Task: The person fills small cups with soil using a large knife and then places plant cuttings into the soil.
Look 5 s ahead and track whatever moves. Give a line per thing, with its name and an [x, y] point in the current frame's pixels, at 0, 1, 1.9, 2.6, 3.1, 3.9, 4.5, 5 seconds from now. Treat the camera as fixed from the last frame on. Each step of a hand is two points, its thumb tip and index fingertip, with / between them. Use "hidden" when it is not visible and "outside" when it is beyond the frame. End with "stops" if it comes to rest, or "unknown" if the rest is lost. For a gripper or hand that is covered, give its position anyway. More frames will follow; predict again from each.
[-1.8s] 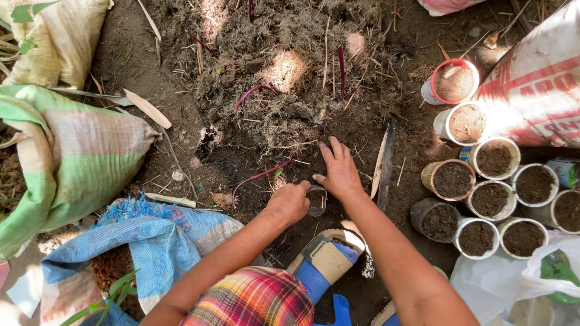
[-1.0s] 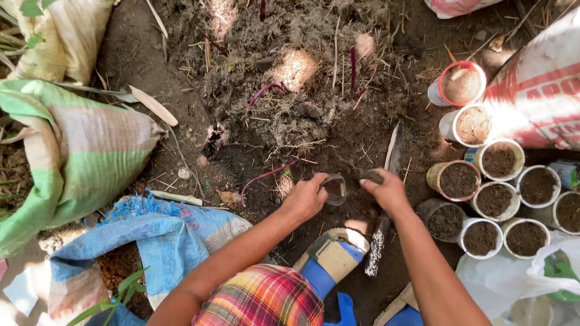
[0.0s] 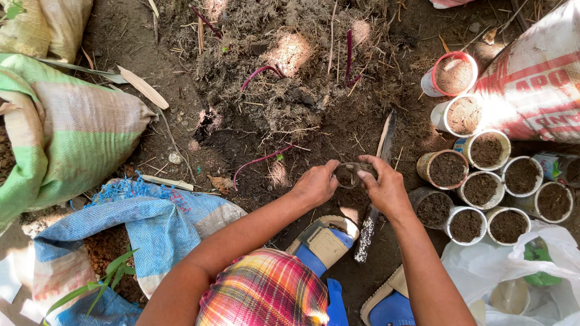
clear plastic cup: [347, 175] [340, 176] [353, 164] [341, 168] [329, 172] [337, 175] [338, 172] [341, 172]
small flat wood chip: hidden hidden hidden hidden [316, 162] [339, 169] stops
left hand: [331, 181]/[336, 166] [330, 173]/[332, 170] [321, 148]/[333, 149] [329, 168]/[326, 154] [319, 168]/[323, 160] [334, 178]/[337, 162] [339, 160]/[335, 165] [333, 168]/[335, 163]
right hand: [358, 174]/[360, 158] [344, 186]/[344, 165] [358, 172]/[374, 148] [349, 188]/[356, 155] [333, 191]/[342, 165] [332, 186]/[343, 164] [328, 184]/[341, 156] [338, 182]/[347, 161]

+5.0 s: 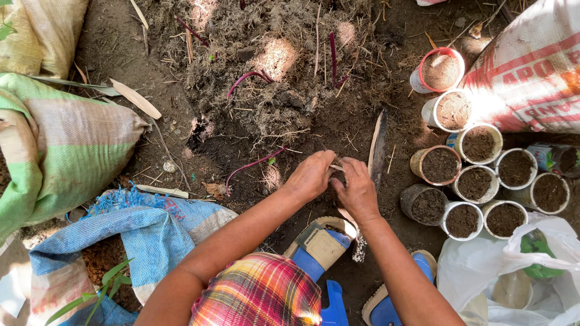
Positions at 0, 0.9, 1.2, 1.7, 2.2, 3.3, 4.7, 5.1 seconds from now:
clear plastic cup: [336, 172] [334, 170] [334, 168] [334, 170] [334, 168] [359, 156] stops
small flat wood chip: [336, 168] hidden hidden [338, 166] hidden hidden hidden [283, 167]
left hand: [326, 168]/[328, 163] [339, 171]/[331, 167] [327, 174]/[335, 158] [328, 161]/[338, 158] [301, 167]/[305, 169] [297, 189]/[301, 168] [294, 179]/[300, 169] [285, 156]/[297, 162]
right hand: [333, 182]/[341, 160] [336, 176]/[339, 165] [342, 176]/[343, 167] [342, 173]/[343, 160] [331, 182]/[342, 154] [323, 172]/[331, 139] [301, 188]/[302, 170] [306, 187]/[300, 166]

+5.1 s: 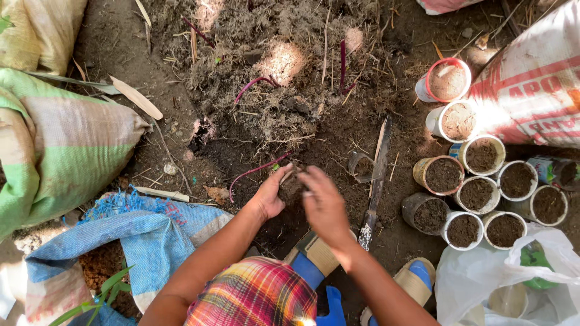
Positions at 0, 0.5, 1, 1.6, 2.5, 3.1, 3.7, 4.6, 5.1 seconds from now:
clear plastic cup: [362, 167] [364, 168] [353, 173] [354, 175] [354, 175] [356, 173] [334, 178] [324, 183] [322, 185]
small flat wood chip: [286, 176] [337, 162] [354, 175] [375, 190] [424, 132] stops
left hand: [289, 164]/[300, 170] [336, 148]/[346, 153] [350, 160]/[354, 155] [333, 173]/[340, 167] [307, 213]/[312, 197] [317, 193]/[323, 169] [298, 214]/[296, 201] [324, 185]/[322, 179] [310, 177]/[314, 174]
right hand: [310, 197]/[304, 176] [353, 175]/[378, 153] [341, 186]/[367, 157] [377, 167]/[375, 162] [349, 189]/[375, 151] [349, 185]/[365, 157] [330, 195]/[334, 165] [312, 200]/[335, 161] [313, 202]/[326, 169]

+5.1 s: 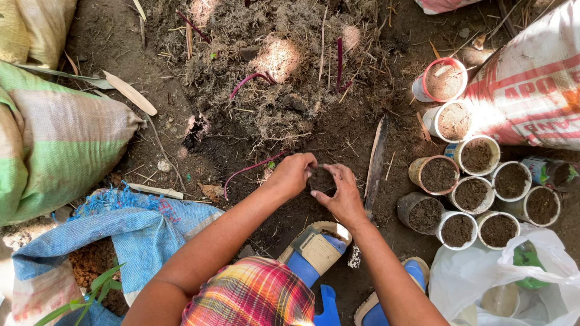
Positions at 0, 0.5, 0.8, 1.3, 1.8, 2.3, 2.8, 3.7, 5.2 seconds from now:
clear plastic cup: [322, 179] [332, 169] stops
left hand: [310, 171]/[313, 168] [302, 179]/[306, 170] [310, 187]/[313, 161] [318, 188]/[328, 158] [316, 179]/[326, 161] [327, 182]/[322, 159] [326, 179]/[328, 165] [278, 185]/[269, 164] [270, 157]/[249, 136]
right hand: [312, 197]/[325, 164] [324, 182]/[340, 151] [322, 193]/[348, 147] [328, 192]/[342, 165] [324, 195]/[337, 162] [322, 192]/[338, 157] [327, 184]/[341, 167] [320, 190]/[348, 160] [288, 204]/[289, 182]

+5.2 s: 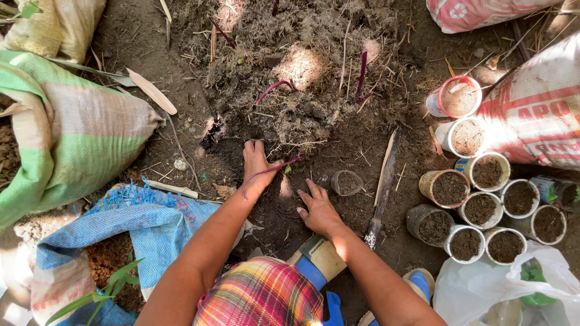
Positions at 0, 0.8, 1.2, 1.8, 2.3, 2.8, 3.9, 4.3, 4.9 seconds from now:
thin crooked twig: hidden hidden hidden hidden hidden hidden [327, 183] [356, 178] [358, 196]
left hand: [281, 163]/[262, 142] [271, 175]/[275, 161] [286, 204]/[289, 192] [276, 180]/[263, 155] [284, 171]/[267, 157] [272, 184]/[269, 161] [323, 201]/[335, 177] [349, 193]/[353, 181] [346, 181]/[354, 178]
right hand: [298, 212]/[299, 190] [303, 222]/[302, 198] [304, 219]/[306, 191] [305, 218]/[305, 194] [305, 217]/[303, 195] [307, 217]/[305, 194] [321, 213]/[339, 167] [356, 190]/[358, 173] [367, 175]/[362, 175]

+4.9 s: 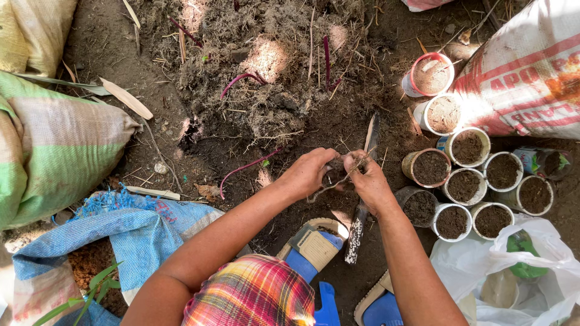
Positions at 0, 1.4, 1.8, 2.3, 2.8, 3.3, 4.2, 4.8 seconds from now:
left hand: [327, 167]/[334, 164] [338, 174]/[333, 162] [330, 161]/[328, 158] [318, 158]/[323, 154] [298, 173]/[306, 154] [291, 205]/[287, 189] [289, 221]/[281, 189] [286, 209]/[284, 195]
right hand: [346, 159]/[343, 160] [334, 177]/[339, 164] [346, 160]/[336, 155] [343, 169]/[336, 162] [360, 151]/[359, 143] [319, 206]/[331, 182] [289, 212]/[294, 185] [299, 207]/[292, 193]

